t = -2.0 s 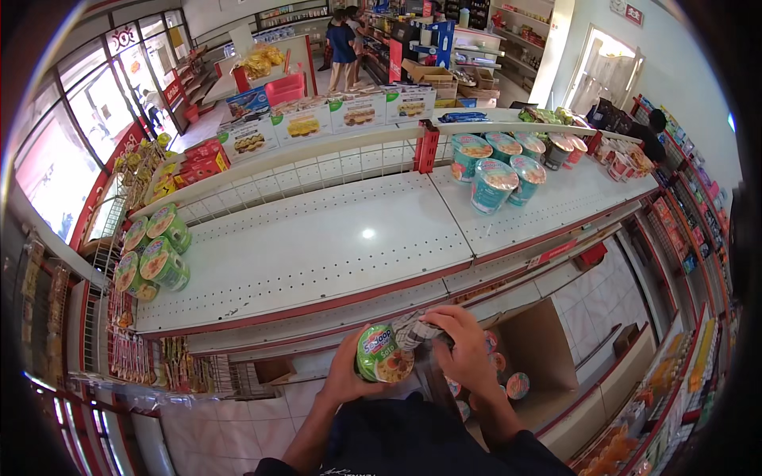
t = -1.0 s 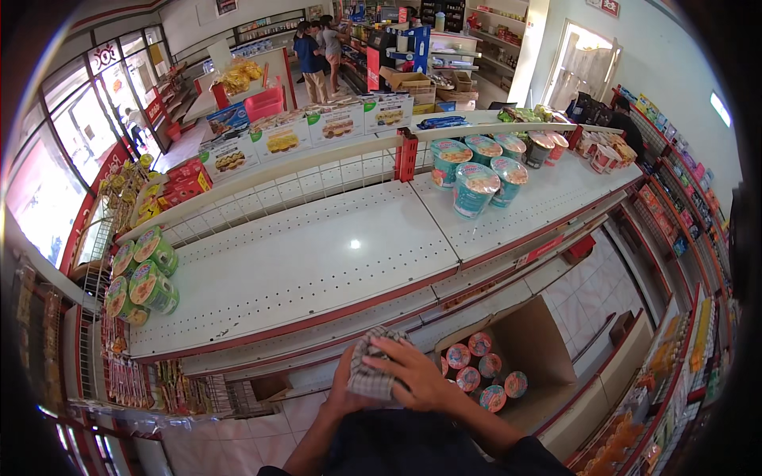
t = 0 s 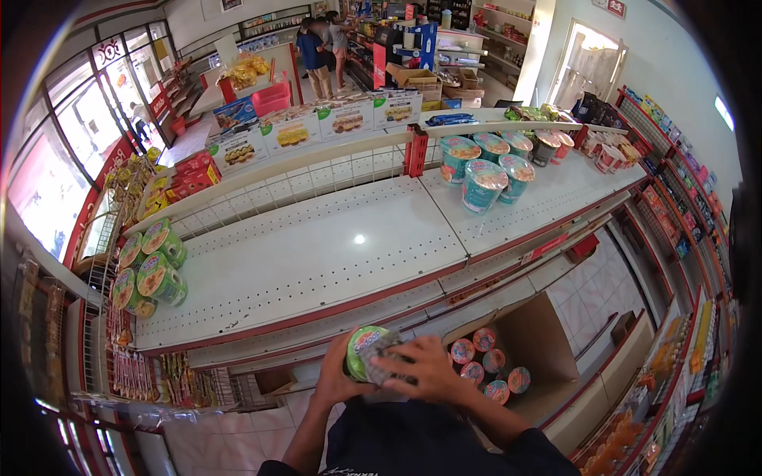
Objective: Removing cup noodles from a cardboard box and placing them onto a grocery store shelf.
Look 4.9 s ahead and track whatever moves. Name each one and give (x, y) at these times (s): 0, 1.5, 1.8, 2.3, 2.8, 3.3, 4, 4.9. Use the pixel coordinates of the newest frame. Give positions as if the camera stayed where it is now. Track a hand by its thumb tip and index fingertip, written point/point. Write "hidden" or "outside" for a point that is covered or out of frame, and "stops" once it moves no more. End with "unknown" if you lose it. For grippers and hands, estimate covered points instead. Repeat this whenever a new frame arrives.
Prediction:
green cup noodle: (369, 355) (338, 360) (338, 356) (334, 361) (339, 363) (341, 370) (279, 339) (354, 313)
gray checkered cloth: (386, 358) (358, 371) (337, 377) (322, 382) (332, 368) (352, 380) (298, 354) (393, 319)
left hand: (378, 385)/(356, 328) (353, 391)/(317, 336) (348, 385)/(310, 336) (341, 392)/(309, 345) (357, 395)/(328, 340) (357, 398)/(336, 338) (279, 353)/(261, 334) (334, 323)/(337, 296)
right hand: (388, 381)/(375, 361) (353, 393)/(333, 371) (329, 397)/(312, 375) (317, 396)/(299, 365) (320, 368)/(310, 333) (344, 373)/(331, 342) (308, 372)/(291, 343) (385, 334)/(399, 293)

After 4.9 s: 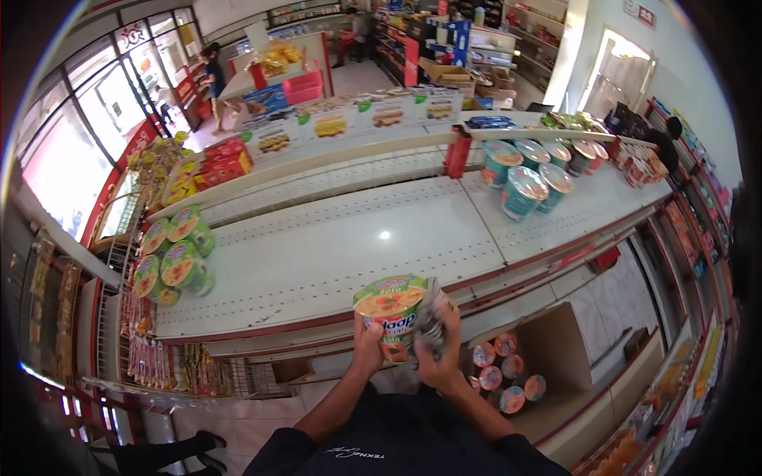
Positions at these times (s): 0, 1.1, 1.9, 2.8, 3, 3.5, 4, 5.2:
green cup noodle: (391, 313) (366, 308) (337, 308) (358, 313) (377, 301) (378, 283) (327, 290) (260, 259)
gray checkered cloth: (431, 321) (408, 298) (367, 315) (405, 311) (413, 312) (427, 302) (365, 325) (297, 285)
left hand: (372, 322)/(373, 294) (352, 322)/(340, 294) (344, 322)/(316, 301) (346, 336)/(341, 297) (360, 309)/(355, 283) (372, 310)/(379, 281) (320, 307)/(329, 289) (254, 301)/(249, 275)
right hand: (422, 336)/(439, 296) (395, 313)/(401, 273) (362, 334)/(361, 298) (389, 320)/(391, 277) (400, 331)/(412, 296) (409, 323)/(433, 293) (354, 341)/(369, 329) (302, 299)/(278, 265)

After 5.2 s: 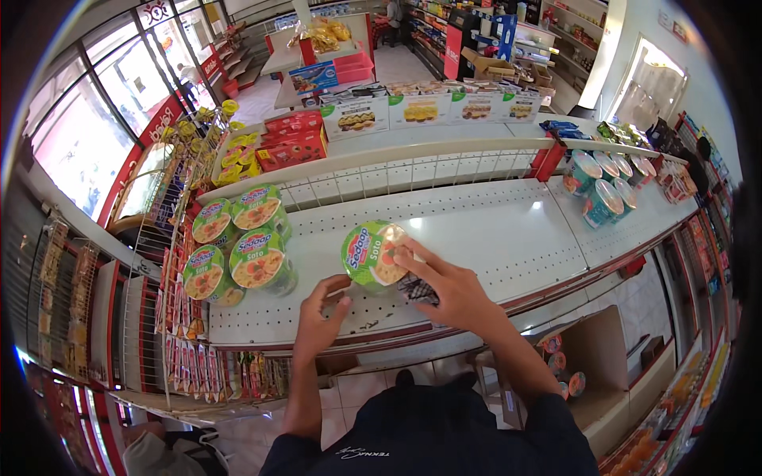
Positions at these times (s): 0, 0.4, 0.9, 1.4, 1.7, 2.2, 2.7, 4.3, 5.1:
green cup noodle: (376, 256) (340, 225) (321, 201) (325, 209) stops
gray checkered cloth: (418, 287) (364, 253) (339, 234) (464, 334) (513, 376) (535, 409) (517, 409) (587, 334) (590, 348)
red and teal cup noodle: (562, 393) (562, 393) (562, 393) (562, 393) (562, 393) (545, 394) (530, 388) (571, 327) (579, 340)
left hand: (344, 300)/(338, 269) (344, 292)/(323, 263) (352, 298)/(334, 269) (427, 343)/(428, 322) (514, 385)/(523, 374) (518, 397)/(528, 383) (531, 400)/(535, 385) (560, 347)/(579, 307) (564, 358)/(589, 319)
right hand: (417, 300)/(399, 264) (377, 265)/(346, 236) (349, 240)/(323, 208) (466, 326)/(474, 308) (520, 360)/(520, 355) (549, 392)/(554, 402) (532, 392)/(529, 400) (573, 346)/(584, 326) (586, 347)/(604, 328)

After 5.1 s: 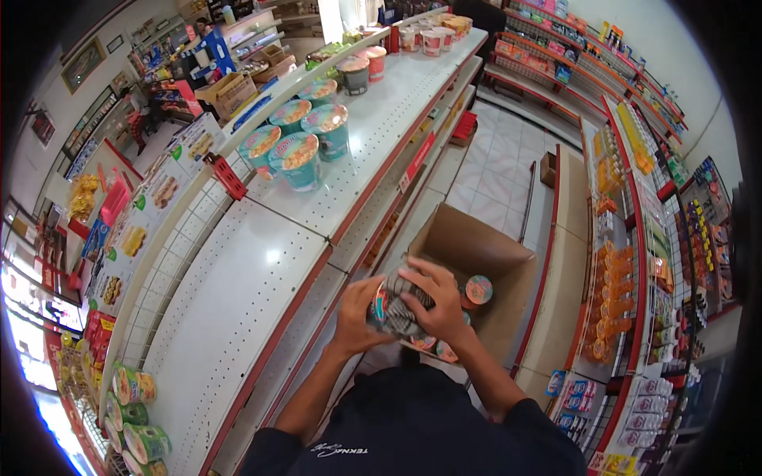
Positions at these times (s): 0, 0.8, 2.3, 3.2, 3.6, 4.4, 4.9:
gray checkered cloth: (405, 305) (383, 334) (389, 321) (373, 317) (380, 321) (366, 308) (389, 318)
red and teal cup noodle: (388, 305) (378, 312) (379, 331) (364, 330) (359, 326) (339, 311) (356, 323)
left hand: (395, 327)/(382, 277) (377, 331)/(366, 293) (396, 353)/(373, 306) (378, 354)/(357, 307) (370, 354)/(350, 302) (358, 344)/(331, 289) (373, 349)/(345, 307)
right hand: (403, 304)/(403, 274) (374, 350)/(368, 311) (384, 315)/(382, 288) (368, 325)/(353, 307) (375, 330)/(362, 302) (362, 348)/(345, 328) (386, 323)/(386, 289)

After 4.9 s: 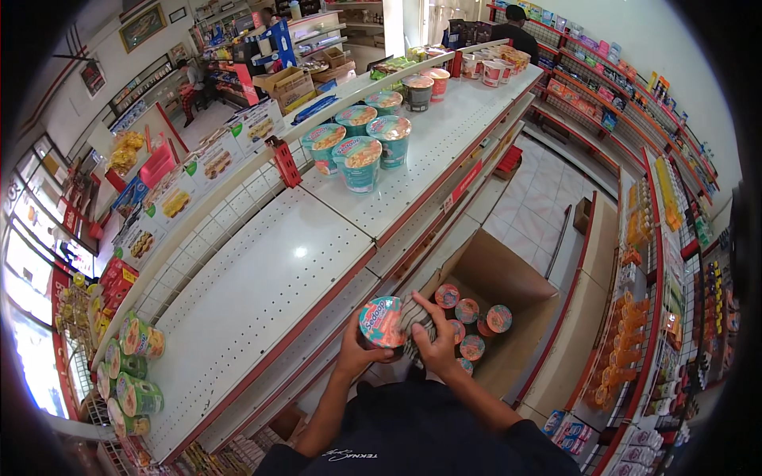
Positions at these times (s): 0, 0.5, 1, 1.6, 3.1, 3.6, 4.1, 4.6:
gray checkered cloth: (416, 324) (400, 325) (391, 336) (413, 342) (402, 339) (436, 329) (443, 304) (461, 298)
red and teal cup noodle: (382, 324) (374, 313) (371, 325) (384, 329) (378, 319) (385, 312) (399, 312) (387, 302)
left hand: (393, 351)/(373, 308) (372, 320)/(363, 303) (358, 322)/(364, 310) (377, 326)/(378, 307) (370, 330)/(372, 303) (378, 319)/(376, 301) (398, 321)/(389, 301) (390, 311)/(379, 290)
right hand: (412, 328)/(417, 296) (398, 338)/(402, 305) (391, 342)/(398, 303) (401, 358)/(420, 314) (392, 358)/(408, 313) (428, 332)/(433, 317) (436, 309)/(445, 290) (450, 306)/(468, 303)

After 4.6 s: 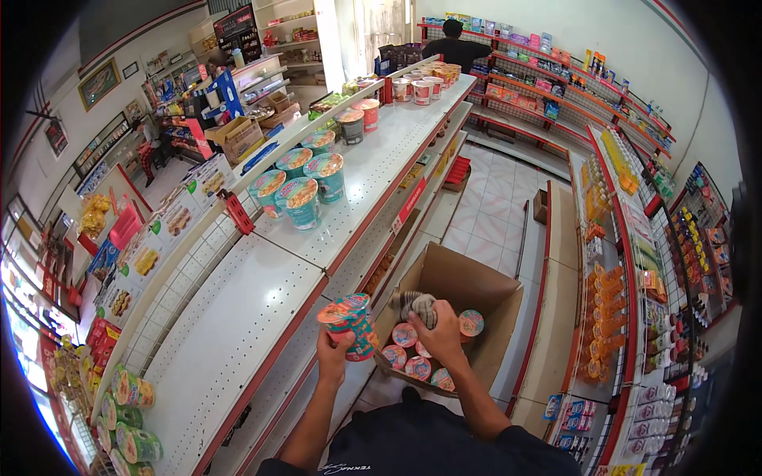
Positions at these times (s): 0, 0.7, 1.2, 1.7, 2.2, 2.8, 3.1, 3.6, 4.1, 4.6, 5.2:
gray checkered cloth: (418, 309) (396, 334) (390, 326) (392, 331) (406, 328) (417, 331) (404, 329) (394, 327) (388, 327) (367, 339) (315, 337)
red and teal cup noodle: (349, 326) (365, 325) (364, 321) (365, 329) (380, 330) (390, 338) (378, 344) (368, 342) (360, 338) (332, 341) (272, 341)
left hand: (352, 333)/(341, 316) (366, 339)/(356, 320) (373, 344)/(357, 319) (364, 337)/(358, 318) (394, 341)/(382, 312) (395, 343)/(385, 323) (388, 346)/(381, 327) (377, 346)/(369, 334) (356, 343)/(350, 329) (339, 366)/(327, 329) (245, 367)/(263, 339)
right hand: (409, 318)/(426, 313) (400, 317)/(403, 307) (381, 346)/(395, 310) (385, 353)/(391, 316) (407, 343)/(406, 314) (417, 343)/(421, 313) (404, 363)/(400, 334) (395, 364)/(390, 336) (385, 357)/(384, 321) (369, 334)/(357, 313) (323, 373)/(307, 349)

